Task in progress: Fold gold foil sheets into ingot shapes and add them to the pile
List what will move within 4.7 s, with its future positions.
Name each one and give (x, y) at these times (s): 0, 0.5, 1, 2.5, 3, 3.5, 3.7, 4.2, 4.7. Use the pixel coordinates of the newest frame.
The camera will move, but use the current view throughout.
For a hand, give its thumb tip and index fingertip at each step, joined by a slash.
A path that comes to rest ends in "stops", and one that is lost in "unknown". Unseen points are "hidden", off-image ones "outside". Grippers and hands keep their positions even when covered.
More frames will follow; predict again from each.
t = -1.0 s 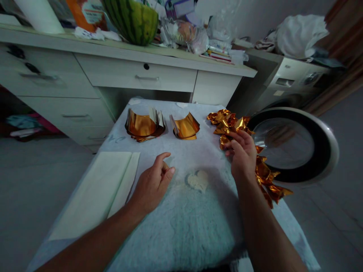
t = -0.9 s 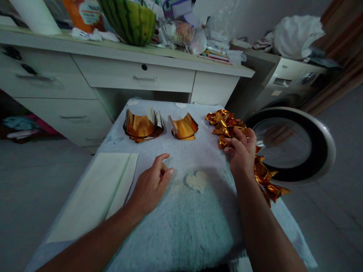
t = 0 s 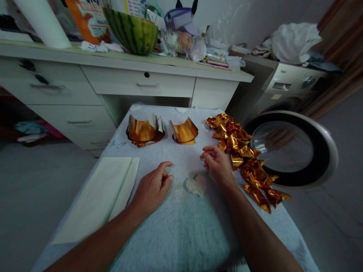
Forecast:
gold foil sheet with white back: (184, 131) (184, 131) (184, 131) (183, 127) (182, 127) (181, 128) (181, 135) (179, 162) (180, 165)
left hand: (170, 176)/(173, 167) (170, 177)/(175, 171) (171, 177)/(176, 172) (171, 178)/(176, 175) (171, 179)/(176, 176) (171, 179)/(176, 177) (170, 178)/(176, 174) (167, 178)/(167, 158) (175, 185)/(176, 184)
right hand: (203, 155)/(204, 151) (196, 163)/(191, 160) (179, 141)/(180, 138) (182, 135)/(179, 139) (182, 135)/(183, 137) (188, 135)/(185, 136) (193, 144)/(191, 145) (198, 170)/(194, 172) (202, 159)/(201, 164)

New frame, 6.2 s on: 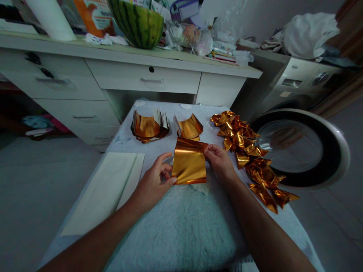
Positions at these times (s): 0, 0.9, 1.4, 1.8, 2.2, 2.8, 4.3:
gold foil sheet with white back: (190, 162) (192, 169) (187, 168) (186, 170) (184, 174) (179, 176) (183, 176)
left hand: (174, 178)/(172, 156) (169, 170)/(173, 170) (170, 178)/(174, 158) (175, 189)/(184, 183) (175, 178)/(177, 160) (173, 175)/(169, 166) (177, 171)/(174, 180)
right hand: (203, 150)/(206, 154) (202, 157)/(203, 152) (201, 176)/(196, 167) (200, 178)/(195, 179) (191, 169)/(193, 157) (189, 167)/(191, 157) (191, 163)/(193, 168)

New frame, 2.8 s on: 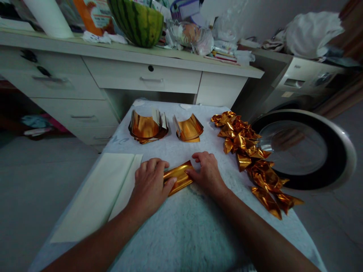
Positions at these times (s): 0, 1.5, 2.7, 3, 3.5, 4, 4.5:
gold foil sheet with white back: (178, 178) (182, 178) (183, 181) stops
left hand: (172, 177)/(168, 168) (176, 173)/(173, 182) (175, 174)/(176, 182) stops
right hand: (189, 169)/(191, 158) (191, 165)/(193, 170) (190, 167)/(191, 172) (189, 167)/(191, 172) (190, 166)/(190, 173) (190, 167)/(192, 172) (191, 166)/(191, 169)

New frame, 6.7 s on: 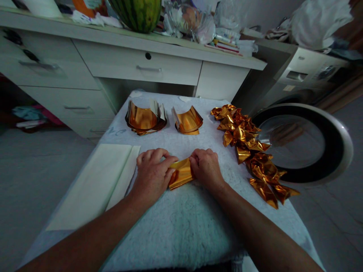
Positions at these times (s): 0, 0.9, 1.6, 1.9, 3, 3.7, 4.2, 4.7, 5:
left hand: (172, 167)/(177, 162) (185, 192)/(188, 180) (186, 192)/(190, 180) (181, 196)/(185, 186) (174, 203)/(176, 196) (183, 189)/(184, 183) (180, 184)/(182, 184) (179, 182)/(180, 189) (177, 181)/(178, 184)
right hand: (192, 158)/(192, 162) (193, 157)/(193, 156) (190, 165)/(185, 168) (191, 170)/(185, 169) (198, 175)/(196, 151) (200, 178)/(198, 173) (195, 177)/(193, 179) (193, 179)/(193, 182) (200, 176)/(197, 178)

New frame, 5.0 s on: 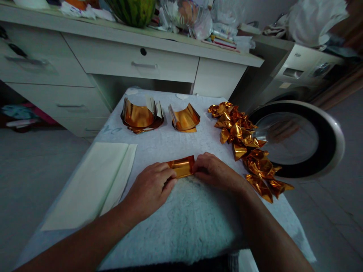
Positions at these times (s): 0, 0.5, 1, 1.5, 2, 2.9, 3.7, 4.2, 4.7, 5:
left hand: (174, 178)/(175, 182) (173, 175)/(172, 183) (173, 175)/(171, 179) (170, 175)/(170, 180) (170, 175)/(174, 175) (167, 178)/(185, 173) (169, 178)/(182, 173) (167, 176)/(169, 173) (170, 177)/(169, 178) (169, 176)/(169, 177)
right hand: (197, 173)/(195, 176) (194, 168)/(196, 172) (195, 168)/(197, 172) (194, 166)/(197, 170) (193, 166)/(197, 170) (196, 166)/(200, 168) (191, 171)/(190, 170) (185, 169)/(187, 167) (177, 173)/(185, 166) (175, 174)/(185, 167)

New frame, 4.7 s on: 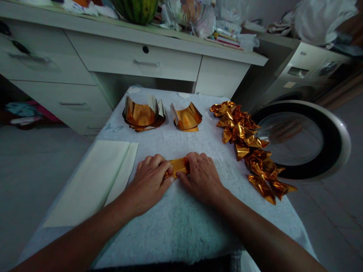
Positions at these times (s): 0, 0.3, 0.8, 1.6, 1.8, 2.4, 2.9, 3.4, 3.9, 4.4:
gold foil sheet with white back: (179, 167) (178, 166) (182, 166) (183, 165) (176, 167) (176, 168) (181, 167) (182, 166) (179, 168) (181, 159)
left hand: (171, 176)/(170, 177) (170, 176)/(170, 177) (169, 177)/(169, 177) (167, 177)/(169, 178) (168, 177)/(169, 178) (166, 177)/(166, 178) (164, 178)/(167, 178) (163, 178)/(167, 178) (169, 174)/(169, 157) (170, 163)/(170, 161)
right hand: (178, 172)/(186, 166) (176, 174)/(186, 166) (187, 170)/(190, 154) (204, 162)/(199, 157) (183, 171)/(182, 174) (175, 175)/(179, 160) (195, 168)/(199, 146) (200, 166)/(195, 154) (196, 165)/(196, 166) (195, 158)/(197, 158)

